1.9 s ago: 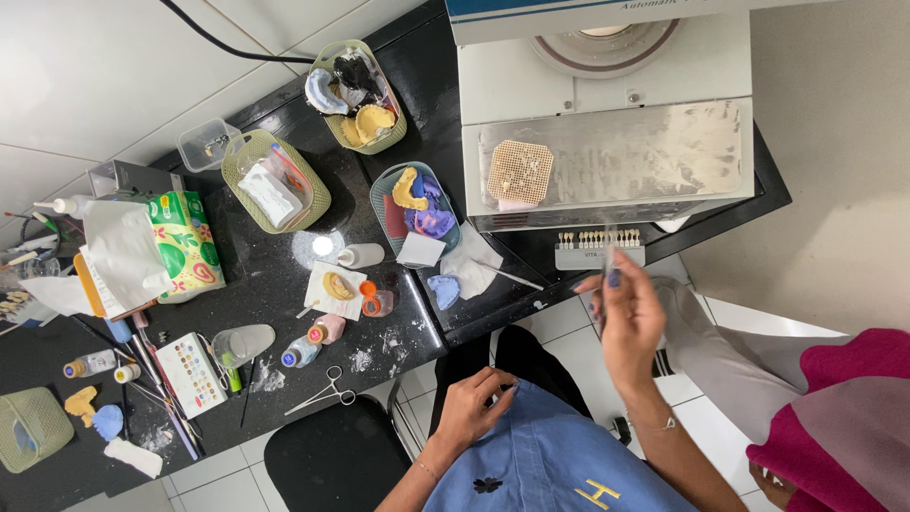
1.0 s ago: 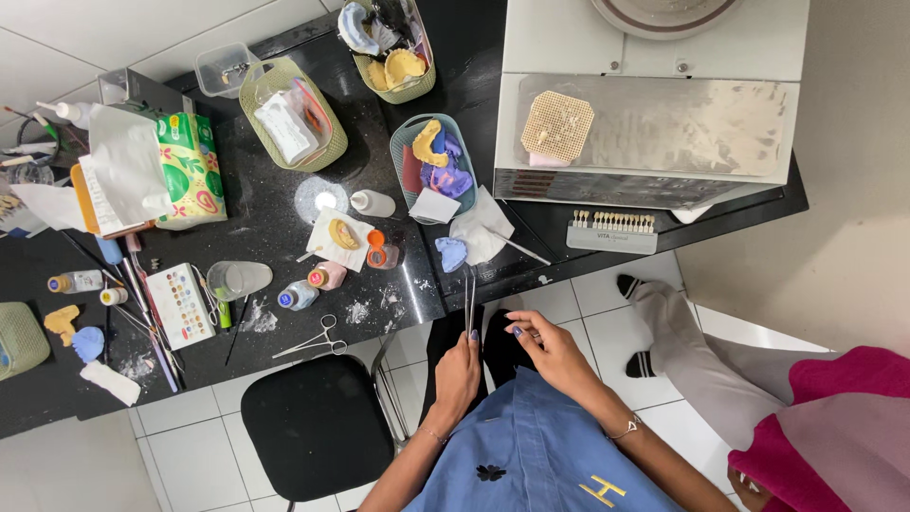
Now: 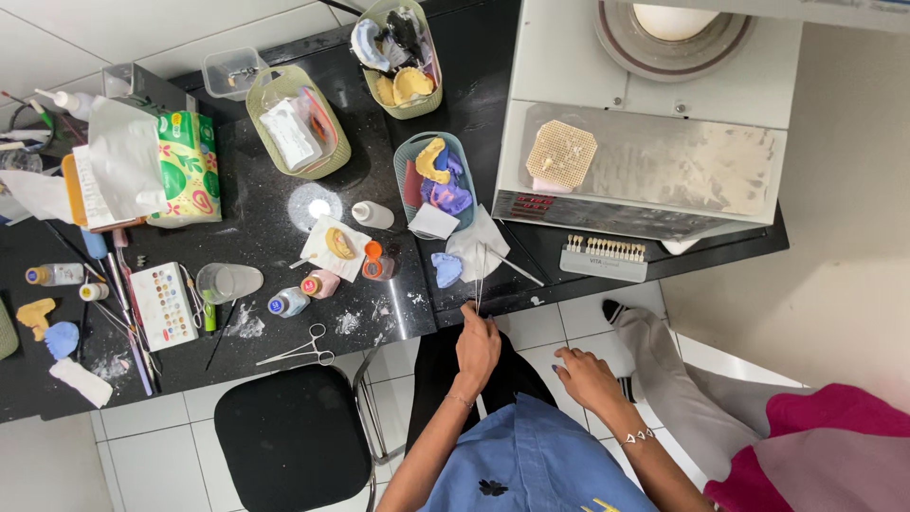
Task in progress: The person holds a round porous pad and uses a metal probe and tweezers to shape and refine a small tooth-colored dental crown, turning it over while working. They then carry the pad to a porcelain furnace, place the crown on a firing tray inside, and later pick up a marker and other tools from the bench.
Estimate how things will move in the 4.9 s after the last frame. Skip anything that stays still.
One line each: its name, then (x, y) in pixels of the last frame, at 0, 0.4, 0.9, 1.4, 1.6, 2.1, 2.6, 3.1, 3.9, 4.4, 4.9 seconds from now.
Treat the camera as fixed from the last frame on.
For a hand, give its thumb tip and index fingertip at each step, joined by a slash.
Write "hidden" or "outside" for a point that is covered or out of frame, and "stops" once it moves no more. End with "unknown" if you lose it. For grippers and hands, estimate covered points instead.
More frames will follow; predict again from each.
curved-tip metal tweezers: hidden hidden hidden hidden hidden (118, 317) (118, 317) (118, 317) (118, 317) (171, 323) (165, 334)
left hand: (493, 314)/(475, 299) (496, 331)/(477, 284) (502, 327)/(493, 280) (423, 382)/(428, 365) (349, 390)/(354, 378) (299, 384)/(301, 377) (220, 429)/(221, 421) (122, 345)/(79, 329) (159, 345)/(143, 323) (190, 306)/(194, 293) (195, 310)/(197, 306)
right hand: (551, 364)/(551, 348) (565, 357)/(561, 351) (589, 384)/(583, 387) (555, 360)/(556, 355) (502, 349)/(507, 346) (452, 341)/(458, 341) (421, 348)/(422, 337) (268, 397)/(251, 398) (234, 354)/(229, 344) (231, 343)/(224, 331) (238, 341)/(228, 331)

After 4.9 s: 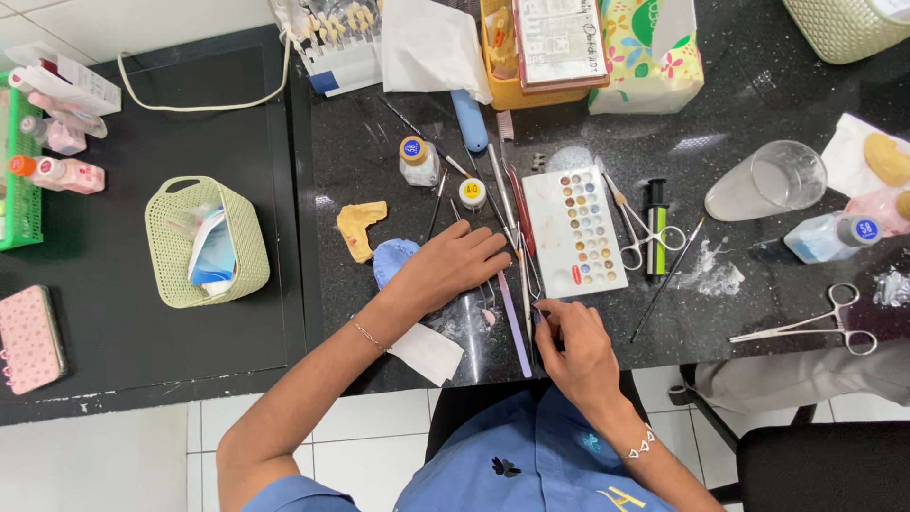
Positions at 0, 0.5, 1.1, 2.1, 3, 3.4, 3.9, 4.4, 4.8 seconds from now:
curved-tip metal tweezers: (489, 289) (511, 302) (483, 344) (497, 311) (569, 315) (573, 306) (571, 286) stops
flat-handled metal tweezers: (535, 274) (535, 274) (533, 275) (482, 284) (550, 271) (575, 278) (601, 299) stops
green and black marker-like syringe: (655, 229) (655, 229) (655, 229) (655, 229) (655, 229) (655, 229) (655, 229) (655, 229) (691, 226)
white palette with colored wells: (574, 232) (574, 232) (574, 232) (574, 230) (607, 187) stops
left hand: (484, 270)/(493, 264) (496, 310)/(527, 285) (479, 318)/(495, 310) (474, 294)/(485, 273) (543, 293)/(545, 252) (555, 297)/(560, 260) (567, 305)/(517, 241) (579, 340)/(576, 282) (441, 298)/(444, 274)
right hand: (541, 322)/(541, 303) (557, 331)/(569, 309) (540, 326)/(541, 297) (548, 316)/(596, 267) (577, 322)/(573, 301) (577, 339)/(577, 333) (586, 349)/(599, 359) (676, 254)/(701, 233) (679, 247)/(713, 231)

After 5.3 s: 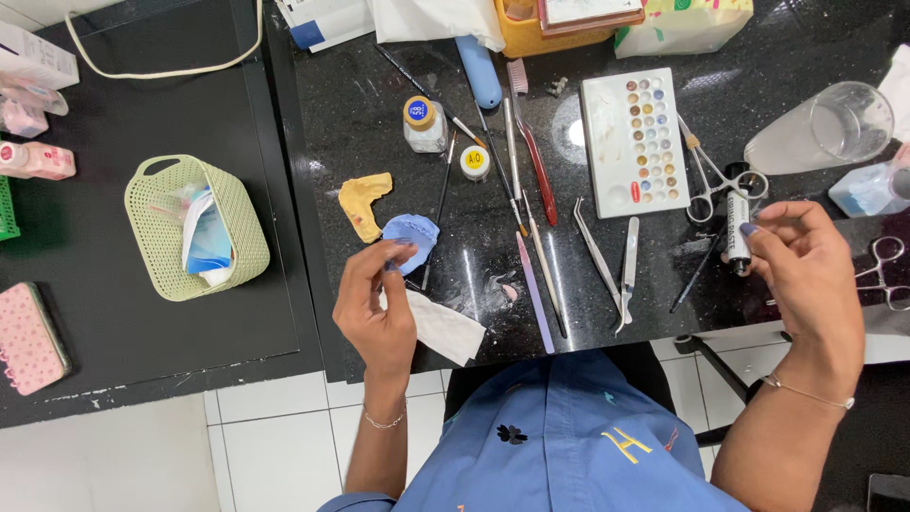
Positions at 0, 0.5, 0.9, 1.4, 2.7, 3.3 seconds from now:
green and black marker-like syringe: (738, 220) (749, 255) (789, 256) (381, 249) (327, 221) (352, 216)
small glass bottle with blue-labelled gold cap: (424, 124) (424, 124) (424, 124) (424, 124) (421, 128) (362, 104)
left hand: (392, 262)/(399, 247) (488, 243)/(511, 226) (495, 251)/(495, 226) (345, 243)/(305, 186) (293, 211)/(279, 158) (317, 206)/(310, 152)
right hand: (751, 235)/(764, 217) (762, 273)/(780, 258) (794, 281)/(822, 281) (456, 321)/(458, 288) (418, 178)/(393, 141) (382, 129)/(333, 70)

